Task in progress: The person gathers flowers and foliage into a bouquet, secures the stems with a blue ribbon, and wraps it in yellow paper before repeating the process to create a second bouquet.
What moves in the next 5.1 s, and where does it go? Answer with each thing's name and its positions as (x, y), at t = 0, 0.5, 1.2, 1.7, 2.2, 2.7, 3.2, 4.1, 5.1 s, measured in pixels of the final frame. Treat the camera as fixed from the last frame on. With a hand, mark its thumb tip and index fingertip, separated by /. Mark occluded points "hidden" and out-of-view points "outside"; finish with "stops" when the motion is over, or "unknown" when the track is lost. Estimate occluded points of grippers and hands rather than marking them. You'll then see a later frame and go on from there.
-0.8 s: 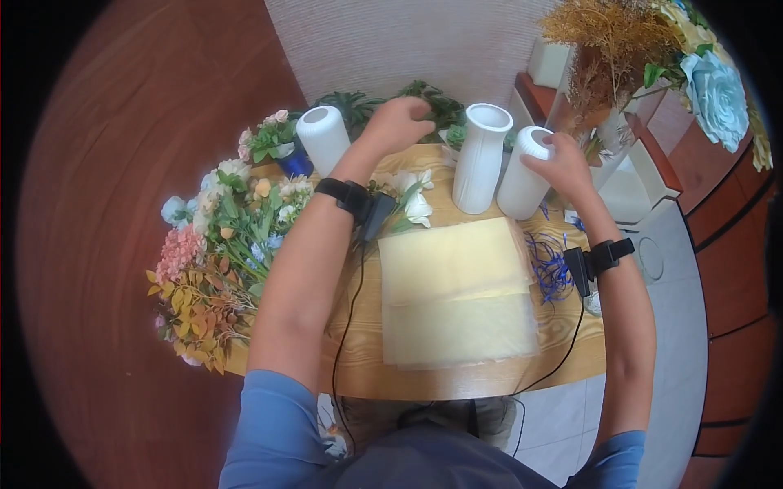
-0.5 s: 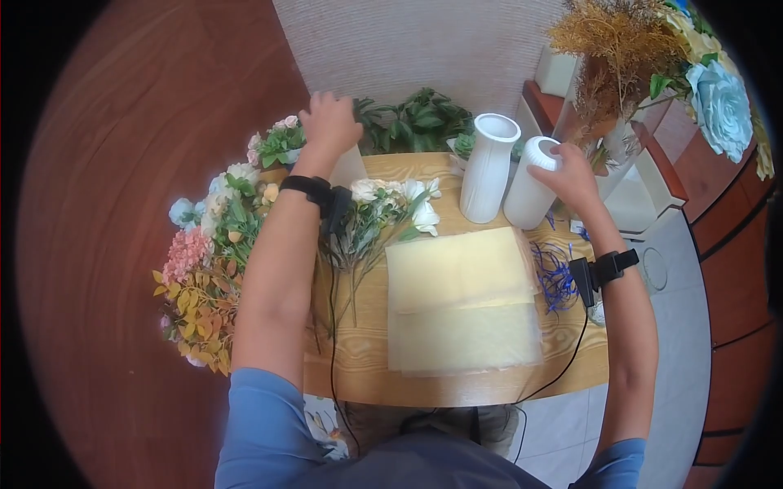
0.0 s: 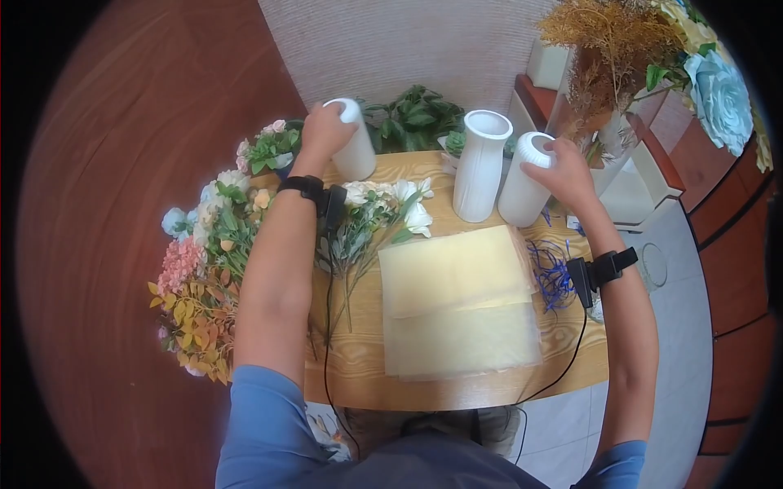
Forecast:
white ribbed vase: (352, 141) (415, 142) (424, 152) (426, 159) (416, 154) stops
cream flower bunch with gray-green leaves: (361, 220) (361, 220) (361, 220) (361, 220) (361, 220) (361, 220) (361, 220) (316, 233) (286, 189)
left hand: (354, 125)/(341, 110) (417, 128)/(413, 112) (429, 137)/(415, 112) (434, 165)/(425, 133) (413, 312)/(417, 301) (362, 304)/(354, 300) (342, 292)/(337, 300) (321, 276)/(317, 284) (310, 252)/(303, 269)
right hand: (531, 166)/(551, 148) (531, 165)/(551, 147) (524, 165)/(544, 150) (539, 187)/(552, 162) (487, 316)/(486, 288) stops

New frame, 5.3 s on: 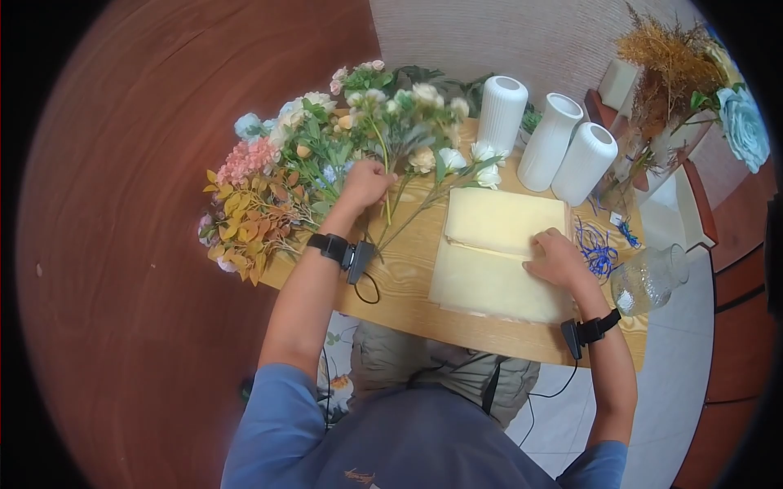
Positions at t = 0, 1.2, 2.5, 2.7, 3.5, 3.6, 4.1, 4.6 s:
cream flower bunch with gray-green leaves: (401, 125) (411, 141) stops
white rose stem: (453, 176) (453, 176) (453, 176) (453, 176) (437, 115) (430, 109) (444, 133) (434, 132)
left hand: (395, 176)/(384, 187) (414, 198)/(405, 200) (419, 185)/(405, 184) (422, 193)/(404, 191) (429, 177)/(418, 184) (431, 170)/(422, 181) (436, 180)/(423, 193) (432, 187)/(420, 189)

